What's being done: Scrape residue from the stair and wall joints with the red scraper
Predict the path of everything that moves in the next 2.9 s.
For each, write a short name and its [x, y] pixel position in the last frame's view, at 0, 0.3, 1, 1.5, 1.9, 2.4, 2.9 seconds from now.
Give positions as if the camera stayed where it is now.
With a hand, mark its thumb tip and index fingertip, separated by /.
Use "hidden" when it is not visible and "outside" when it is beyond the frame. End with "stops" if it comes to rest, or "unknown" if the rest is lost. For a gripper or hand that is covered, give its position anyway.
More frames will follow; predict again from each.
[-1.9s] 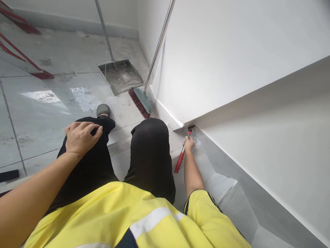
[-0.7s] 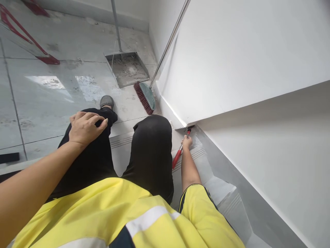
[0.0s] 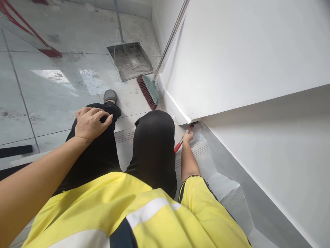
red-handled scraper: [184, 138] [183, 137] [185, 146] [185, 143] [188, 142] [190, 146] [189, 141]

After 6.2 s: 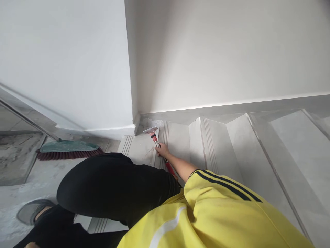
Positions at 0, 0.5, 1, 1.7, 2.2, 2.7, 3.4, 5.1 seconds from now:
red-handled scraper: [161, 150] [161, 151] [164, 150] [163, 152] [165, 135] [159, 136] [162, 136] hidden
right hand: [156, 148]/[157, 148] [155, 148]/[157, 148] [156, 148]/[158, 148] [155, 147]/[157, 149] [155, 126]/[156, 128] [149, 125]/[150, 128] [149, 125]/[151, 128] unknown

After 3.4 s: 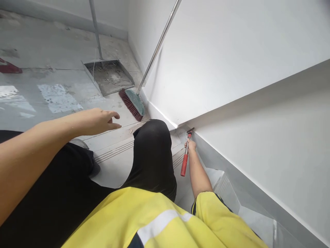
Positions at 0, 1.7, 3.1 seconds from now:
red-handled scraper: [187, 151] hidden [178, 145]
left hand: [120, 124]/[117, 118] [125, 124]/[121, 118] [131, 125]/[126, 119]

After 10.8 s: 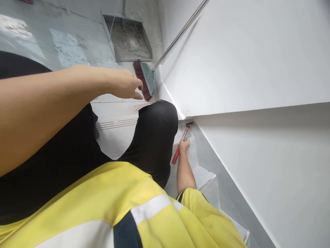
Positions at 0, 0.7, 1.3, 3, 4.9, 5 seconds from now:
red-handled scraper: [181, 143] [182, 142] [182, 138] [182, 139] [182, 130] [182, 133]

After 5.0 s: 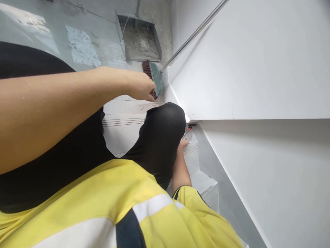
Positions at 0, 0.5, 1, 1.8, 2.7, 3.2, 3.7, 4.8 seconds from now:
red-handled scraper: [185, 135] [186, 133] [186, 137] [185, 150] [184, 145] [186, 149] [184, 146] [185, 150]
right hand: [182, 137]/[186, 137] [182, 136]/[186, 137] [183, 138]/[188, 139] [186, 145]/[192, 146] [186, 143]/[193, 143] [186, 143]/[194, 143] [186, 143]/[193, 142] [187, 146]/[196, 146]

